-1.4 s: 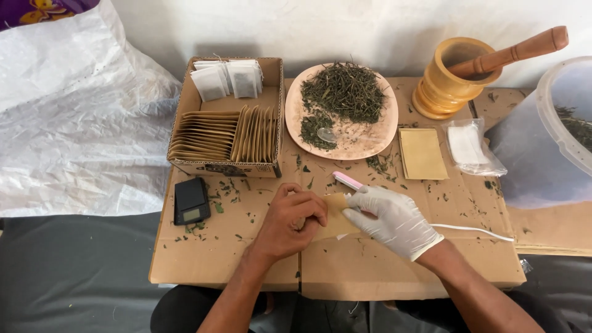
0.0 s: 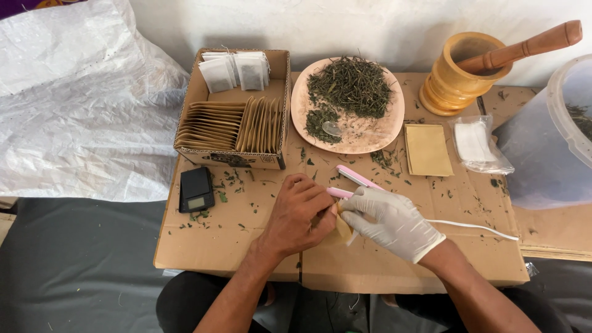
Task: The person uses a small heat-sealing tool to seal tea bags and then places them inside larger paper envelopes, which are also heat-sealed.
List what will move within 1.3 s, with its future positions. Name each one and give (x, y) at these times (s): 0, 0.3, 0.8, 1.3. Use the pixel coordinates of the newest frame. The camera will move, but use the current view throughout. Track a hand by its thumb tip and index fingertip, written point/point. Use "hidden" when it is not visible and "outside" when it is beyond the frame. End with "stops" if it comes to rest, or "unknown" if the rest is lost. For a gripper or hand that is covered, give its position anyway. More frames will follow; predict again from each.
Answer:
white tea bag: (353, 237) (360, 243) (361, 238) (361, 250)
left hand: (333, 209)/(331, 210) (341, 213)/(338, 209) (345, 213)/(340, 212) (362, 228)/(350, 198)
right hand: (344, 214)/(344, 215) (351, 219)/(358, 218) (353, 219)/(366, 217) (362, 224)/(356, 216)

